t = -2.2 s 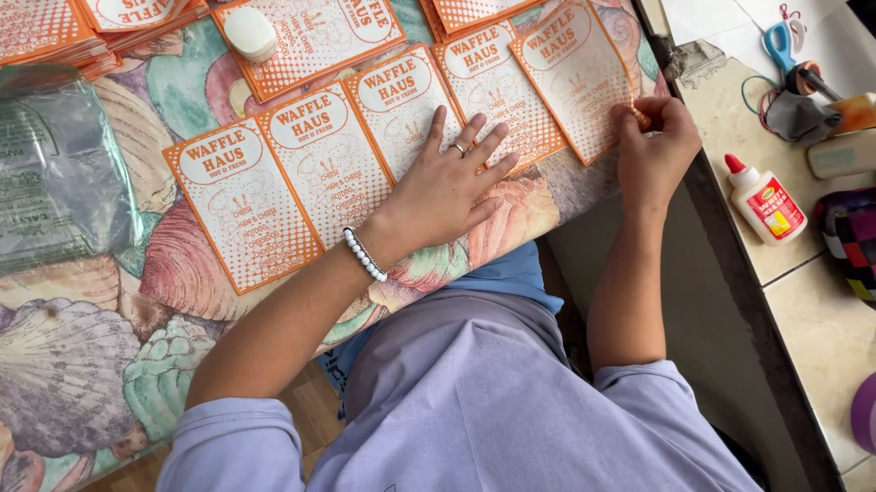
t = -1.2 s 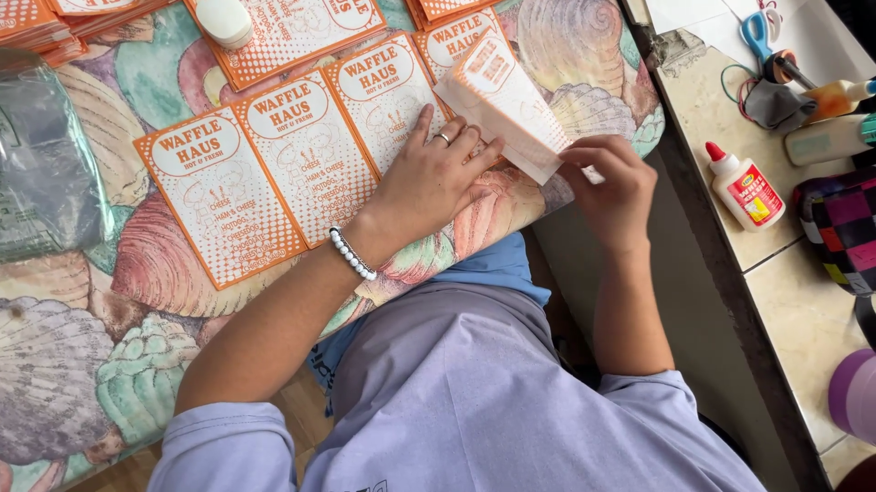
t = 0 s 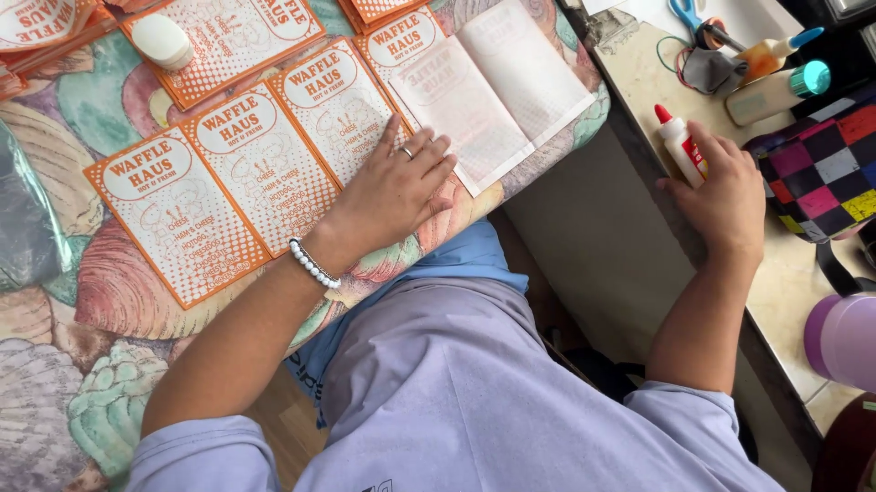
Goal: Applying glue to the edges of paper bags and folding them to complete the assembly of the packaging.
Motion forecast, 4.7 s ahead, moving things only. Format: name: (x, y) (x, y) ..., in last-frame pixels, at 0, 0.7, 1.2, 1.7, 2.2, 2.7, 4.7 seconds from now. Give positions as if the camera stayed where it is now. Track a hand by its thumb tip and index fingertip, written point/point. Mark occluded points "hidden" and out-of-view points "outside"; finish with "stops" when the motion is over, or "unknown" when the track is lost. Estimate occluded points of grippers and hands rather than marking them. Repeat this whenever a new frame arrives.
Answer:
orange and white Waffle Haus paper bag: (493, 93) (496, 93) (490, 97) (490, 101) (491, 102) (490, 101) (502, 115)
white glue bottle with red nozzle: (684, 150) (778, 153) (527, 169) (519, 176) (532, 168) (556, 151) (606, 137)
left hand: (453, 203)/(454, 157) (460, 215)/(465, 177) (461, 227)/(466, 190) (457, 233)/(467, 188) (459, 237)/(467, 188) (460, 236)/(467, 187) (487, 84)/(465, 55)
right hand: (664, 185)/(689, 124) (788, 161)/(819, 143) (503, 174)/(529, 170) (500, 177)/(528, 167) (514, 167)/(537, 172) (540, 147)/(557, 146) (579, 138)/(587, 142)

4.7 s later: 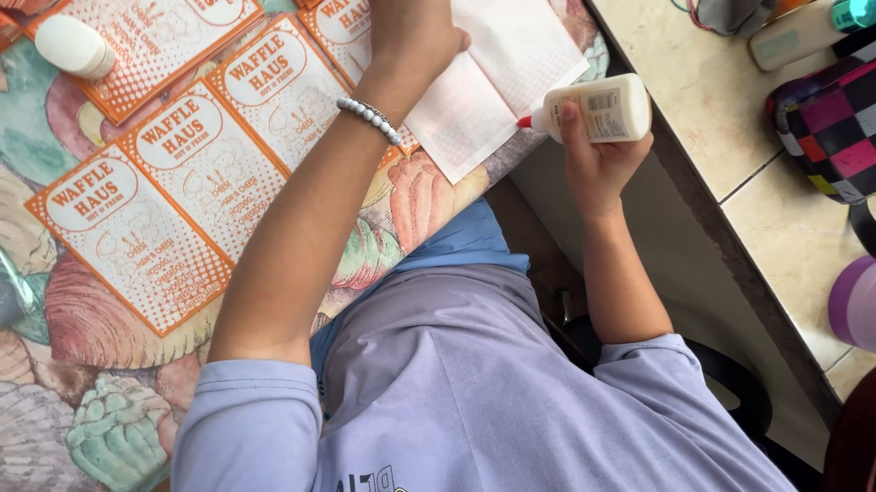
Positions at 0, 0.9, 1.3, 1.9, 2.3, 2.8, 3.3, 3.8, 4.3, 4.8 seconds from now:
orange and white Waffle Haus paper bag: (486, 75) (411, 140) (410, 134) (412, 126) (407, 128) (411, 132) stops
white glue bottle with red nozzle: (595, 111) (492, 180) (526, 163) (475, 203) (452, 200) (474, 191) (473, 201) (485, 184) (502, 171) (505, 168)
left hand: (466, 40)/(437, 8) (347, 152)/(386, 142) (352, 170)/(356, 130) (370, 176)/(352, 164) (378, 184)/(355, 159) (397, 217)/(360, 171) (398, 225)/(360, 166) stops
right hand: (569, 105)/(580, 108) (476, 179)/(490, 161) (507, 158)/(523, 140) (453, 205)/(469, 182) (433, 205)/(447, 189) (451, 190)/(473, 184) (448, 203)/(474, 184) (468, 181)/(490, 181) (490, 160)/(512, 153) (500, 153)/(518, 157)

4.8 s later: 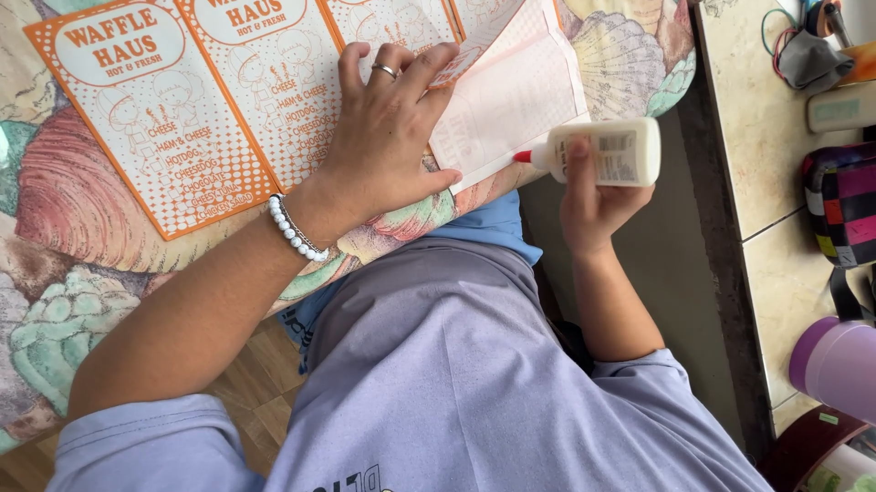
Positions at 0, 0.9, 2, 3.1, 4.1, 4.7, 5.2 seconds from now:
orange and white Waffle Haus paper bag: (506, 90) (509, 93) (530, 109) (580, 182) (528, 135) (556, 157) (562, 158)
white glue bottle with red nozzle: (600, 152) (624, 145) (778, 134) stops
left hand: (457, 181)/(440, 105) (457, 182)/(442, 98) (524, 108)/(542, 33) (560, 150)/(562, 139) (422, 115)/(426, 103) (488, 125)/(482, 112) (479, 125)/(473, 111)
right hand: (588, 136)/(601, 146) (612, 126)/(622, 137) (823, 129)/(862, 131) (630, 148)/(799, 86) (576, 182)/(656, 73) (653, 130)/(766, 54) (658, 114)/(774, 46)

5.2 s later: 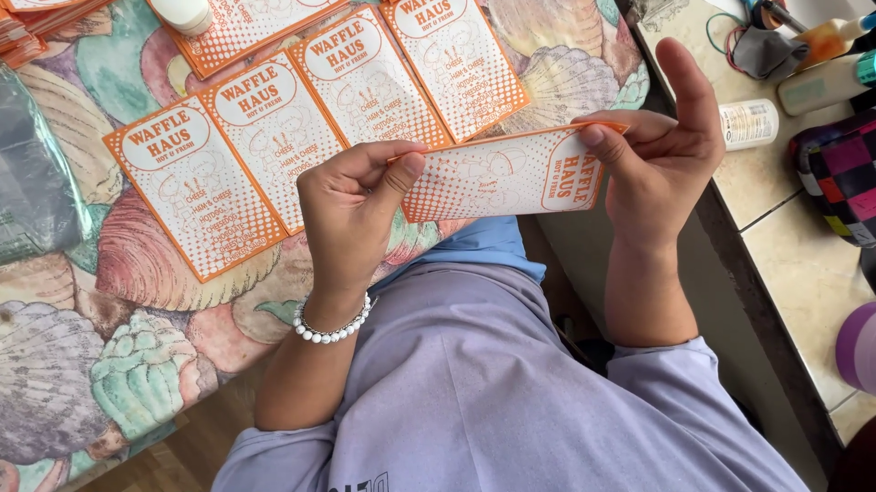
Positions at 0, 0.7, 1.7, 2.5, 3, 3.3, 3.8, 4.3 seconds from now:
orange and white Waffle Haus paper bag: (504, 174) (490, 186) (569, 154) (606, 57) (581, 41) (572, 45) (588, 17) (569, 49)
orange and white Waffle Haus paper bag: (460, 63) (460, 63) (460, 63) (460, 63) (454, 47) (460, 39) (498, 60) (512, 78)
left hand: (421, 156)/(418, 147) (469, 261)/(453, 197) (488, 197)/(479, 146) (470, 131)/(476, 139) (474, 126)/(490, 102) (472, 113)/(472, 61) (455, 109)/(463, 44) (470, 140)/(492, 114)
right hand: (588, 125)/(670, 54) (467, 218)/(459, 176) (580, 191)/(608, 142) (637, 75)/(645, 13) (609, 56)/outside (592, 62)/outside (541, 80)/(563, 22) (649, 98)/(661, 34)

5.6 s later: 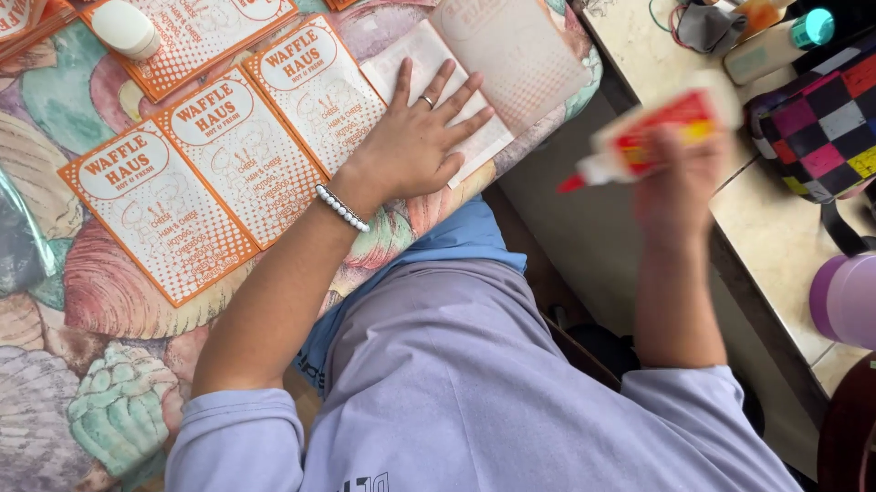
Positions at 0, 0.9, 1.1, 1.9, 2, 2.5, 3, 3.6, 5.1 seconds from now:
orange and white Waffle Haus paper bag: (472, 82) (461, 86) (456, 86) (459, 83) (461, 84) (464, 81) (469, 79) (470, 95) (370, 95)
white glue bottle with red nozzle: (660, 134) (524, 152) (517, 152) (513, 161) (521, 153) (562, 125) (576, 121) (652, 134) (499, 150)
left hand: (464, 158)/(492, 113) (433, 171)/(487, 135) (434, 171)/(491, 128) (435, 171)/(493, 114) (435, 171)/(493, 113) (431, 169)/(490, 114) (432, 169)/(482, 115) (473, 71)/(449, 4) (303, 122)/(314, 122)
right hand: (657, 133)/(663, 133) (496, 152)/(530, 149) (493, 151)/(526, 142) (491, 157)/(525, 159) (499, 148)/(534, 151) (542, 119)/(567, 118) (560, 114)/(583, 115) (650, 123)/(662, 126) (478, 151)/(497, 135)

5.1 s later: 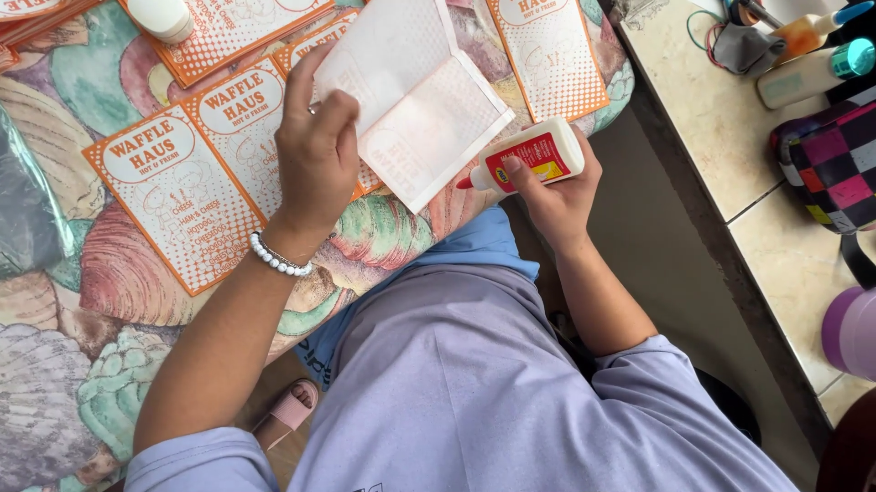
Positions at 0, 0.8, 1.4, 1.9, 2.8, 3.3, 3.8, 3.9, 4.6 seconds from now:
orange and white Waffle Haus paper bag: (411, 96) (448, 116) (451, 115) (454, 115) (453, 116) (453, 115) (457, 115) (458, 113) (479, 119)
white glue bottle with red nozzle: (530, 157) (503, 172) (517, 165) (494, 186) (550, 141) (567, 130) (602, 101) (604, 99) (793, 138)
left hand: (333, 116)/(345, 118) (426, 193)/(404, 109) (435, 199)/(400, 135) (432, 202)/(401, 123) (430, 200)/(406, 117) (430, 196)/(407, 108) (430, 200)/(409, 106) (431, 200)/(410, 106) (427, 200)/(397, 203)
right hand: (509, 157)/(528, 142) (482, 176)/(508, 158) (490, 167)/(520, 153) (475, 187)/(504, 163) (531, 135)/(561, 137) (552, 119)/(577, 125) (586, 93)/(610, 98) (593, 89)/(618, 92) (788, 126)/(842, 133)

